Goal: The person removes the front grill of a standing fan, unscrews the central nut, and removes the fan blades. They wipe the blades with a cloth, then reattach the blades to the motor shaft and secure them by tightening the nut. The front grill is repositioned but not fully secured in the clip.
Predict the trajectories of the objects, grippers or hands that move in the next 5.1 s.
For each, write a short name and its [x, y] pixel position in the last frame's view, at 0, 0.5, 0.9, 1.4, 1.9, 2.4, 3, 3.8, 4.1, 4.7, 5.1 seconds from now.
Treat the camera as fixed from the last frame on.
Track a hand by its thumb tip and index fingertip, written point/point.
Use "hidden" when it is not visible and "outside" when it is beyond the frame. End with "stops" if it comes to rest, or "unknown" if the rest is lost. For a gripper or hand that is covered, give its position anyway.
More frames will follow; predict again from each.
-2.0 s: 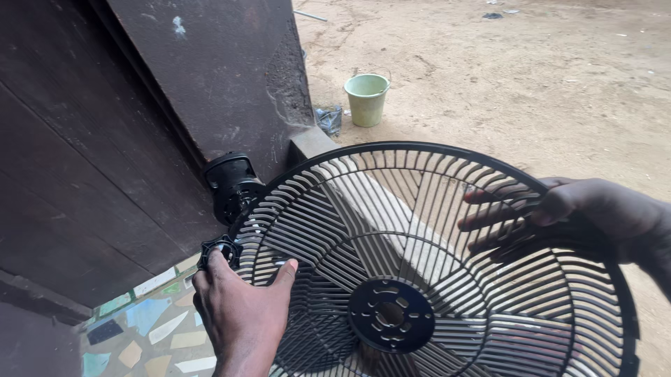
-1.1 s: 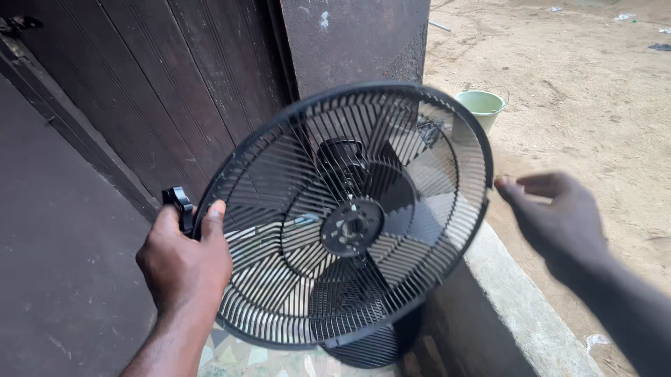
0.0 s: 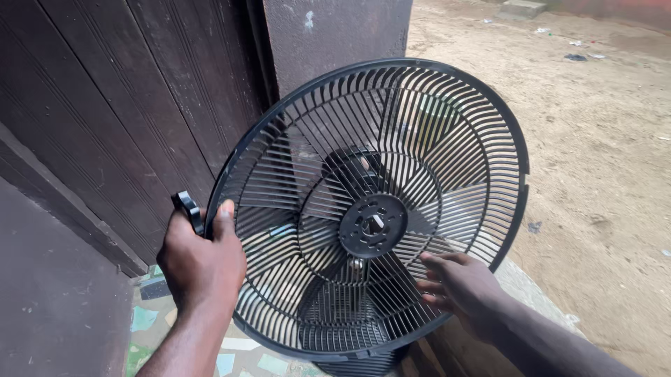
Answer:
round black fan grill: [372, 221] [363, 223] [361, 229] [341, 211] [362, 226] [361, 208] [365, 204] [360, 200] [361, 197] [363, 197] [383, 208]
black plastic lock nut: [189, 212] [173, 291] [196, 323] [199, 334] [196, 330] [190, 304] [200, 287] [194, 285] [195, 282] [203, 283] [219, 264]
left hand: [228, 207]/[210, 226] [210, 273]/[202, 294] [220, 303]/[217, 319] [224, 321]/[226, 339] [225, 317]/[220, 336] [214, 295]/[208, 321] [226, 278]/[229, 295] [219, 279]/[216, 299] [220, 277]/[227, 298] [226, 294]/[222, 300] [247, 265]/[243, 276]
right hand: [427, 258]/[433, 269] [481, 208]/[511, 204] [495, 178]/[494, 184] [468, 127]/[465, 127] [491, 140]/[485, 135] [490, 118]/[486, 113] [466, 99]/[466, 93] [470, 100]/[469, 94] [469, 100]/[470, 96] [460, 90]/[467, 84] [458, 130]/[537, 153]

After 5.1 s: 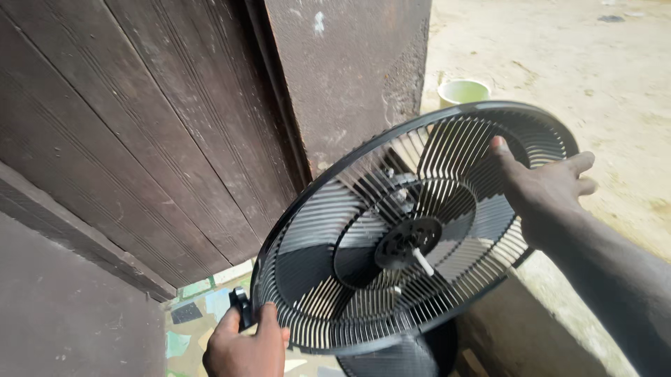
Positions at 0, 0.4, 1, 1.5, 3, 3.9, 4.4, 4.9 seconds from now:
round black fan grill: [409, 235] [403, 227] [406, 206] [390, 214] [377, 200] [382, 204] [378, 207] [379, 210]
black plastic lock nut: [241, 307] [250, 302] [327, 361] [331, 352] hidden hidden hidden [385, 261]
left hand: [269, 305]/[266, 317] [281, 296]/[270, 319] [327, 325]/[318, 352] [349, 347]/[341, 373] [356, 232]/[356, 271] [398, 259]/[403, 264] [395, 254]/[397, 260] [386, 258]/[397, 268]
right hand: [488, 148]/[579, 167] [404, 239]/[423, 247] [412, 211]/[422, 233] [402, 215]/[409, 237] [399, 230]/[397, 251] [406, 231]/[405, 253] [397, 233]/[399, 253] [395, 240]/[390, 239]

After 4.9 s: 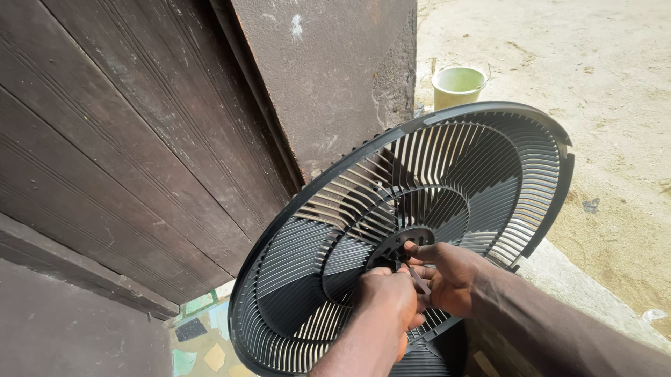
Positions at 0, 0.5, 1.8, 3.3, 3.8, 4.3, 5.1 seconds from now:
black plastic lock nut: [404, 274] [394, 277] [425, 302] [417, 254] [420, 254] [418, 249] [416, 245]
left hand: [404, 271]/[416, 281] [408, 292]/[383, 278] [430, 309]/[417, 297] [407, 303]/[393, 302] [408, 307]/[396, 312] [403, 307]/[396, 314] [401, 306]/[396, 313]
right hand: [411, 250]/[406, 250] [418, 245]/[413, 246] [445, 298]/[420, 303] [426, 234]/[419, 252] [428, 232]/[425, 259] [427, 232]/[430, 255] [436, 230]/[426, 255]

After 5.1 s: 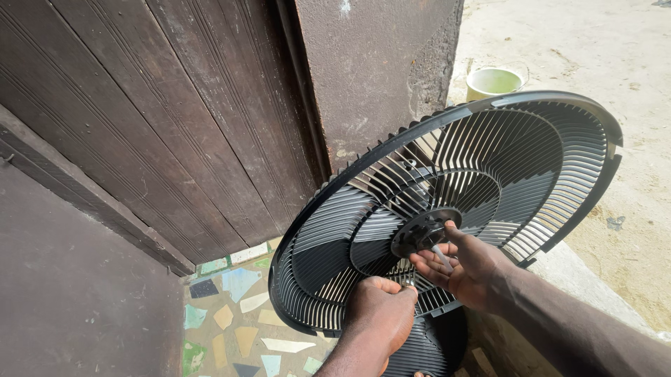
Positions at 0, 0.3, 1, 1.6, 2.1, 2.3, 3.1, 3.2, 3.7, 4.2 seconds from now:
black plastic lock nut: [428, 236] [429, 237] [432, 235] [430, 234] [434, 234] [437, 234] [441, 237] [443, 233] [438, 235] [445, 233]
left hand: [408, 292]/[400, 299] [408, 292]/[399, 299] [409, 294]/[400, 301] [410, 294]/[402, 300] [407, 297]/[401, 303] [410, 297]/[403, 305] [411, 300]/[405, 307] [411, 299]/[406, 307] [411, 298]/[406, 306] [412, 303]/[405, 311]
right hand: [451, 223]/[437, 247] [445, 221]/[436, 246] [448, 221]/[443, 240] [439, 220]/[436, 243] [436, 223]/[442, 238] [446, 225]/[441, 242] [437, 233]/[454, 230] [438, 237]/[459, 227] [433, 241]/[450, 230] [436, 232]/[457, 231]

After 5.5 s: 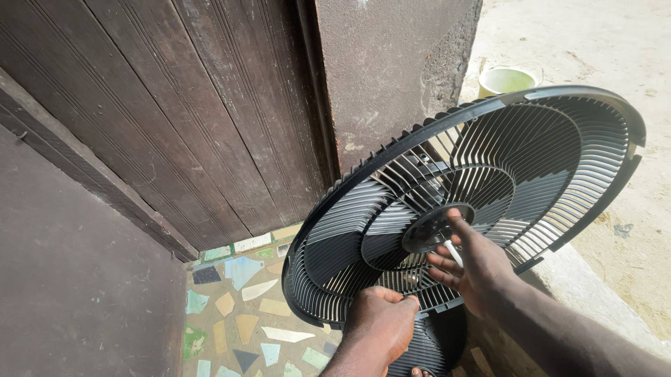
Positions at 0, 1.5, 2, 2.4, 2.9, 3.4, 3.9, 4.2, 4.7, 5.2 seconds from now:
black plastic lock nut: [441, 231] [445, 229] [442, 229] [440, 232] [435, 230] [434, 230] [434, 230] [435, 234] [436, 233] [426, 231]
right hand: [456, 219]/[451, 240] [493, 224]/[457, 250] [472, 208]/[459, 233] [456, 215]/[453, 240] [469, 213]/[445, 234] [470, 214]/[445, 244] [458, 218]/[447, 235] [419, 236]/[457, 231] [447, 229]/[434, 242] [431, 221]/[439, 228]

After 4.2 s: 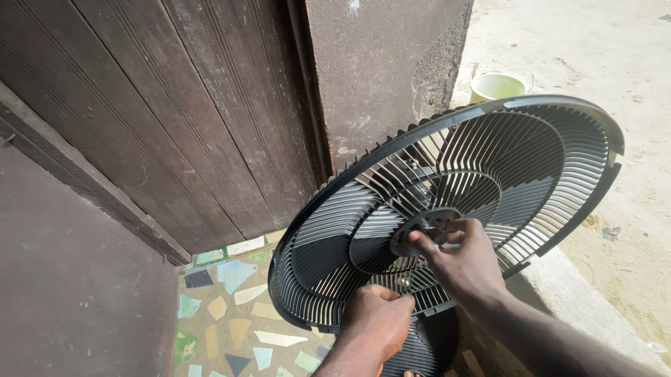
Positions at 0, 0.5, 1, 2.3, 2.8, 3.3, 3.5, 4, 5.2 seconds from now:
left hand: [409, 301]/[402, 309] [407, 301]/[402, 309] [405, 299]/[400, 306] [402, 299]/[398, 307] [404, 295]/[396, 304] [400, 296]/[395, 304] [402, 295]/[395, 304] [432, 296]/[408, 285] [373, 232]/[353, 254]
right hand: [415, 236]/[453, 232] [444, 229]/[430, 242] [429, 221]/[436, 228] [445, 222]/[437, 236] [433, 219]/[442, 230] [449, 217]/[433, 230] [439, 216]/[428, 237] [428, 226]/[442, 234] [427, 226]/[448, 234]

